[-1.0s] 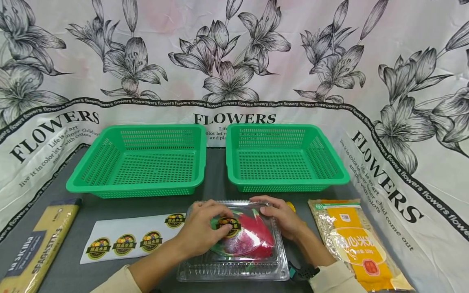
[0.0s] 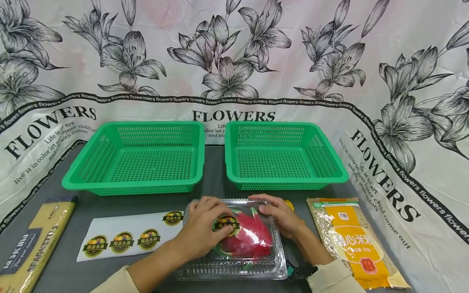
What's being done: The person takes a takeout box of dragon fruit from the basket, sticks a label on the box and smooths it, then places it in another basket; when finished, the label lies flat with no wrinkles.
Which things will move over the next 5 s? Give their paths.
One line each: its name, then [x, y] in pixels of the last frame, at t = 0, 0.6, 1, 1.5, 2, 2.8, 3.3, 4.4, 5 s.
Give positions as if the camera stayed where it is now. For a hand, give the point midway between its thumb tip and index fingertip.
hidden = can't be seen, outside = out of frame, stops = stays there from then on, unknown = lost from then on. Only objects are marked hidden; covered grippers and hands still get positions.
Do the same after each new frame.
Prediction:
left hand: [238, 222] [241, 218] [234, 209] [225, 210] [224, 219] [238, 208] [230, 207] [208, 197] [183, 187]

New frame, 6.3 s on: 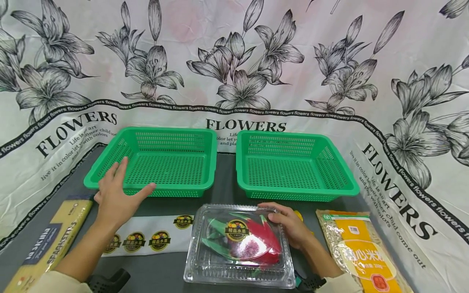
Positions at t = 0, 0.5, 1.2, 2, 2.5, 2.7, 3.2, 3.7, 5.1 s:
left hand: [144, 170] [129, 167] [120, 167] [118, 165] [118, 168] stops

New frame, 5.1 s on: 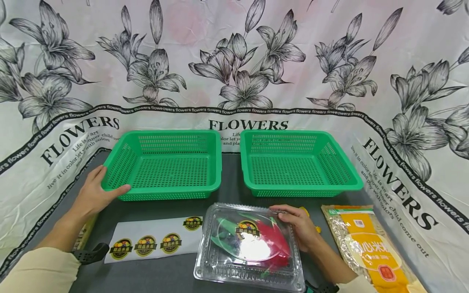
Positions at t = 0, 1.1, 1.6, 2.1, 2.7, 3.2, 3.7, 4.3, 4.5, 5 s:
clear plastic takeout box of dragon fruit: [249, 246] [247, 238] [242, 227] [231, 211] [218, 193] [209, 178] [197, 164] [183, 151] [177, 152] [170, 151]
right hand: [276, 210] [278, 198] [273, 188] [262, 173] [250, 154] [242, 144] [230, 132] [215, 122] [210, 123] [201, 124]

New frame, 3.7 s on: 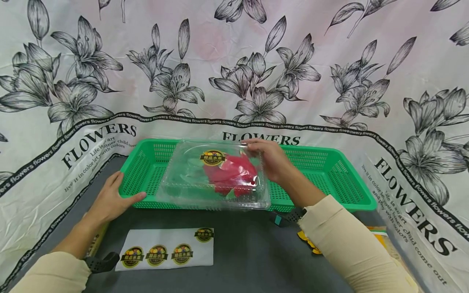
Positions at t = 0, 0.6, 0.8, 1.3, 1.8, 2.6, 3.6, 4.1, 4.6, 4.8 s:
clear plastic takeout box of dragon fruit: [214, 174] [200, 160] [194, 161] [187, 160] [181, 163] [170, 169] [168, 175] stops
right hand: [248, 144] [232, 134] [227, 134] [218, 135] [212, 137] [201, 145] [197, 154] stops

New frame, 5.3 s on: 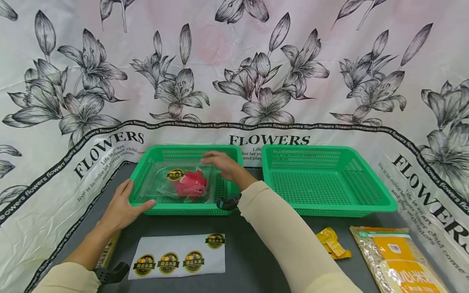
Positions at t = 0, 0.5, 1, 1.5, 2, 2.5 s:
right hand: [206, 158] [212, 155] [223, 152] [237, 155] [252, 164] [271, 173]

